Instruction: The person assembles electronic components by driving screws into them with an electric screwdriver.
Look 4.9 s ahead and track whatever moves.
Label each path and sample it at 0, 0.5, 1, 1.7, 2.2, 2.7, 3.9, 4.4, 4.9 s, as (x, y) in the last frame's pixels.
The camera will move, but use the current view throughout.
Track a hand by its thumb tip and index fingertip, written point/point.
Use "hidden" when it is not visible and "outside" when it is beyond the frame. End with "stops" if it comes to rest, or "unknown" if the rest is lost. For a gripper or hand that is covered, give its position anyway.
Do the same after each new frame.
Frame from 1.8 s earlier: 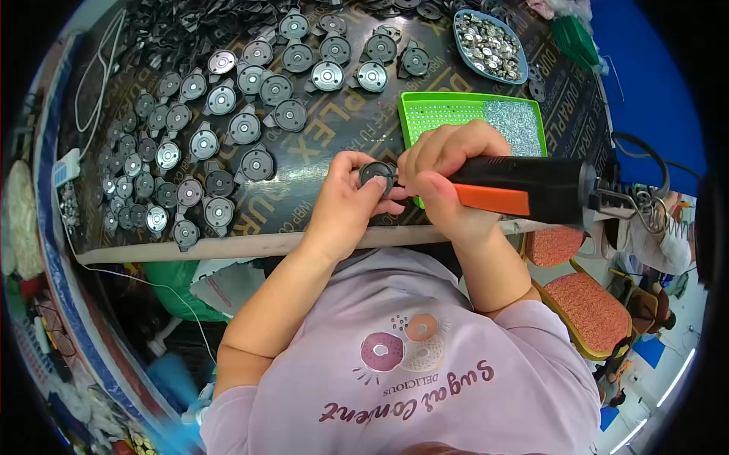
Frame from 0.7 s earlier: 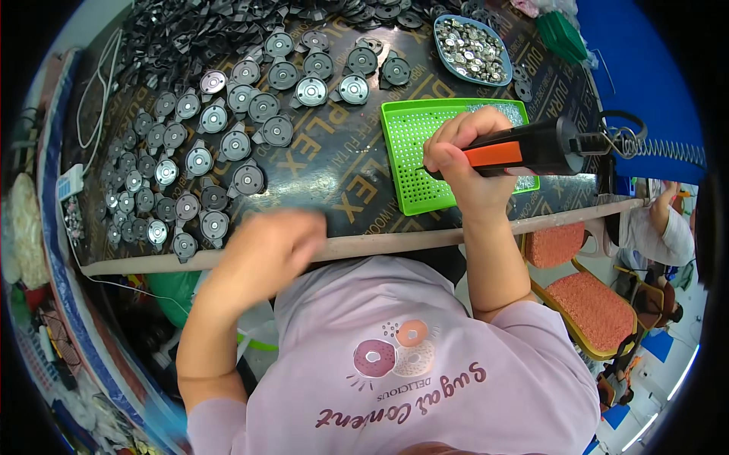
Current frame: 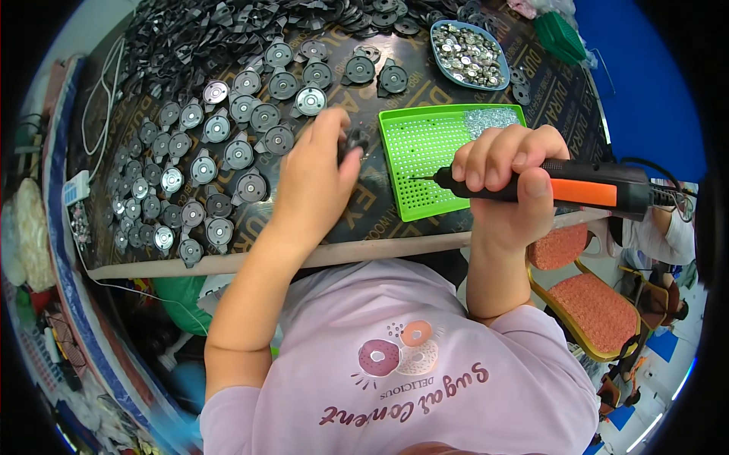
black and orange electric screwdriver: (549, 184) (478, 200) (465, 206) (507, 174) (497, 155) (500, 160) (490, 173) (483, 186) (476, 199)
round black plastic component: (352, 141) (367, 196) (363, 196) (369, 198) (362, 198) (366, 197) stops
left hand: (357, 153)/(347, 131) (373, 194)/(372, 176) (374, 194)/(374, 177) (376, 200)/(375, 184) (371, 195)/(370, 175) (372, 192)/(371, 177) stops
right hand: (541, 178)/(521, 164) (378, 214)/(420, 177) (362, 206)/(397, 188) (416, 180)/(459, 158) (408, 155)/(444, 143) (409, 158)/(446, 148) (423, 165)/(453, 157) (404, 185)/(439, 167) (389, 190)/(421, 177)

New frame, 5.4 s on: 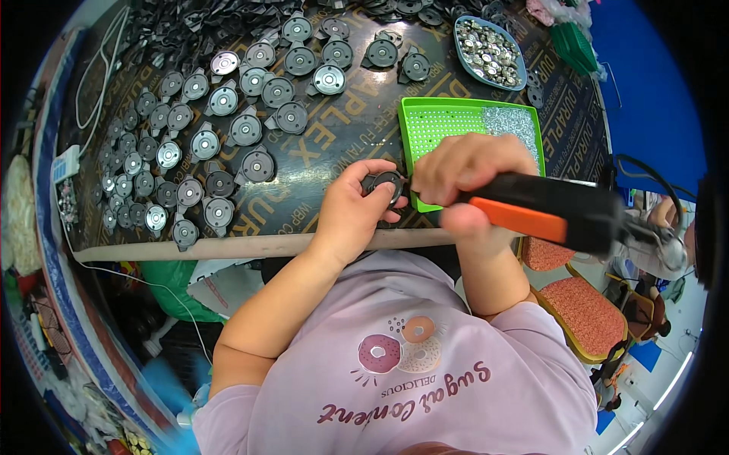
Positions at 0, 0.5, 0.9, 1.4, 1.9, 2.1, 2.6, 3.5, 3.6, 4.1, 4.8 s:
black and orange electric screwdriver: (530, 208) (525, 152) (527, 154) (550, 180) (515, 188) (515, 191) (514, 198) (504, 189) (506, 187) (539, 166) (568, 181)
round black plastic component: (386, 187) (372, 183) (377, 183) (380, 182) (383, 182) (383, 182) (383, 182) (383, 183) (383, 182) (283, 303) hidden
left hand: (391, 184)/(391, 166) (378, 184)/(378, 161) (382, 182)/(374, 163) (385, 179)/(381, 166) stops
right hand: (447, 235)/(471, 176) (433, 138)/(471, 132) (433, 143)/(473, 136) (478, 160)/(512, 153) (437, 182)/(463, 160) (431, 189)/(461, 164) (415, 200)/(458, 171) (406, 173)/(448, 162) (409, 174)/(450, 164) (458, 149)/(494, 144) (511, 157)/(534, 158)

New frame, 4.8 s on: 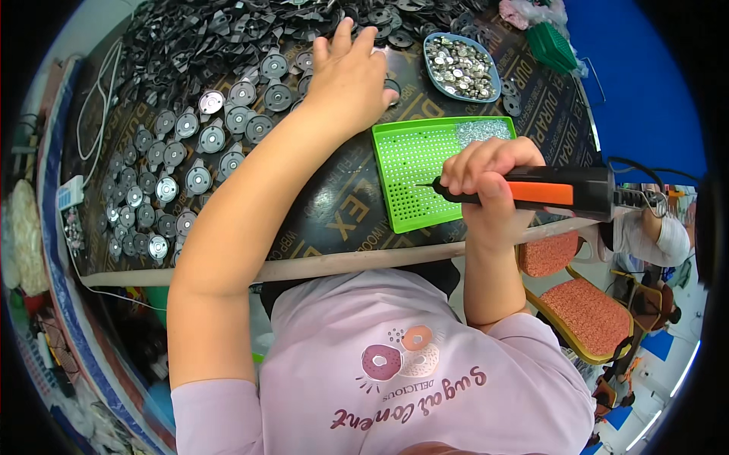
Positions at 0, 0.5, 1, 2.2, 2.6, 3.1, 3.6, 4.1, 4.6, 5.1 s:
black and orange electric screwdriver: (531, 189) (544, 198) (469, 210) (469, 247) (497, 166) (487, 158) (487, 156) (481, 193) (466, 204) (460, 213)
round black plastic component: (390, 91) (372, 96) (352, 204) (354, 209) (354, 203) (357, 208) stops
left hand: (384, 87)/(380, 61) (380, 106)/(382, 86) (354, 206)/(353, 185) (353, 205)/(351, 183) (357, 203)/(351, 180) (360, 204)/(354, 189) (367, 206)/(369, 188) (368, 204)/(371, 185) unknown
right hand: (468, 173)/(496, 170) (505, 184)/(517, 177) (372, 208)/(415, 184) (391, 290)/(414, 219) (415, 158)/(449, 150) (402, 154)/(436, 145) (405, 152)/(436, 143) (403, 188)/(440, 177) (382, 203)/(418, 187) (368, 205)/(407, 188)

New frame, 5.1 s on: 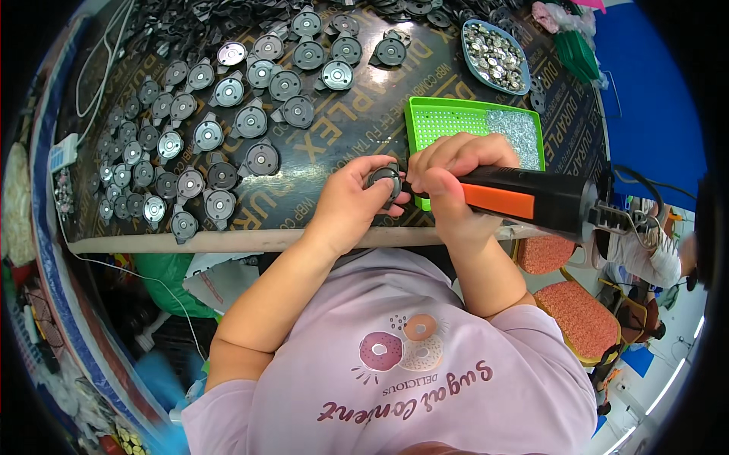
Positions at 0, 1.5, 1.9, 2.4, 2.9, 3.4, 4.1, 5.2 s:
black and orange electric screwdriver: (509, 197) (551, 183) (521, 178) (517, 187) (517, 169) (543, 204) (537, 155) (533, 159)
round black plastic component: (391, 51) (391, 51) (391, 51) (391, 51) (391, 51) (391, 51) (391, 51) (384, 154)
right hand: (414, 176)/(457, 164) (493, 152)/(519, 151) (428, 169)/(470, 159) (428, 173)/(465, 165) (433, 164)/(465, 157) (452, 206)/(494, 172) (453, 135)/(487, 132) (451, 139)/(482, 138)

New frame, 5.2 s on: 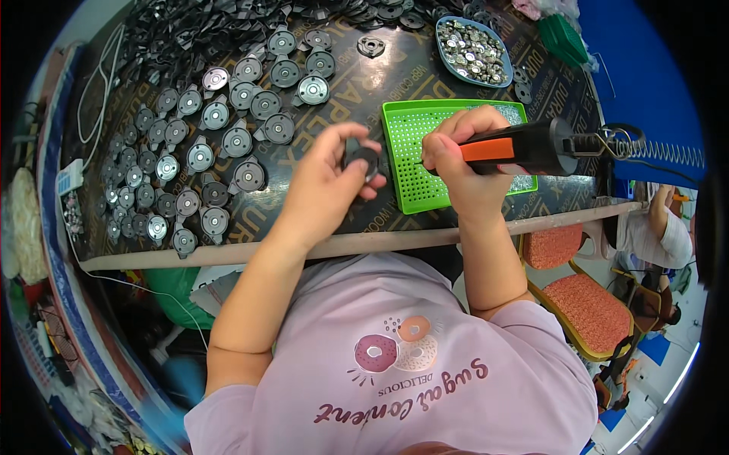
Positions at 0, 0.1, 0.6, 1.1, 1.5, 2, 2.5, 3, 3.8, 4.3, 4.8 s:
black and orange electric screwdriver: (508, 150) (508, 149) (529, 158) (484, 183) (470, 186) (482, 209) (514, 153) (509, 148) (481, 166) (478, 161) (468, 182)
round black plastic component: (361, 162) (368, 185) (371, 186) (371, 185) (369, 185) (374, 187) (360, 187) (366, 184) stops
left hand: (367, 162)/(368, 134) (369, 185)/(372, 157) (373, 187)/(374, 161) (375, 185)/(376, 161) (375, 185)/(375, 163) (379, 188)/(379, 167) (365, 185)/(355, 166) (368, 180)/(369, 161) (370, 179)/(372, 165) stops
right hand: (420, 140)/(451, 135) (420, 139)/(452, 134) (480, 133)/(501, 134) (389, 180)/(430, 162) (379, 175)/(409, 166) (398, 242)/(426, 184) (433, 133)/(469, 127) (427, 130)/(462, 126) (394, 159)/(433, 145) (384, 156)/(424, 141) (376, 171)/(410, 156)

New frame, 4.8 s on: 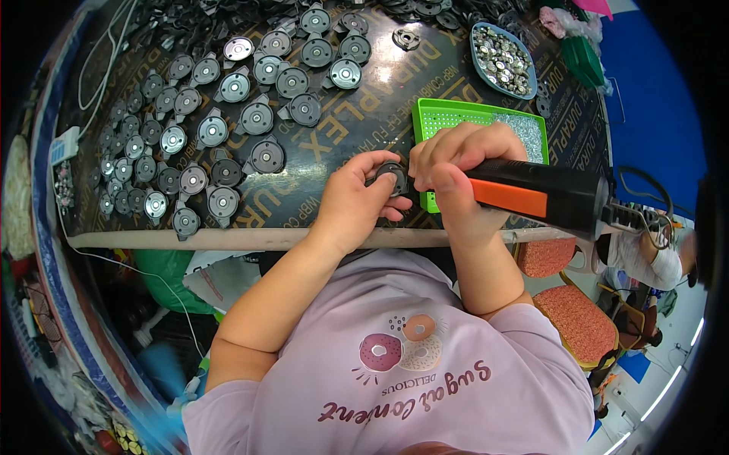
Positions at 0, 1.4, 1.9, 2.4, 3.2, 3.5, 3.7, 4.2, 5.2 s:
black and orange electric screwdriver: (517, 191) (539, 145) (560, 172) (526, 180) (520, 193) (514, 186) (512, 187) (550, 155) (575, 173)
left hand: (392, 173)/(397, 159) (391, 182)/(387, 158) (393, 182)/(396, 160) (394, 180)/(396, 160) (393, 179)/(395, 159) (393, 179)/(395, 161) (393, 178)/(395, 160) (316, 271)/(341, 260) (354, 19)/(339, 5)
right hand: (430, 167)/(461, 157) (465, 119)/(495, 122) (525, 139)/(526, 147) (445, 161)/(482, 154) (439, 187)/(468, 168) (427, 182)/(458, 167) (417, 171)/(453, 163) (475, 132)/(508, 134) (525, 140)/(547, 149)

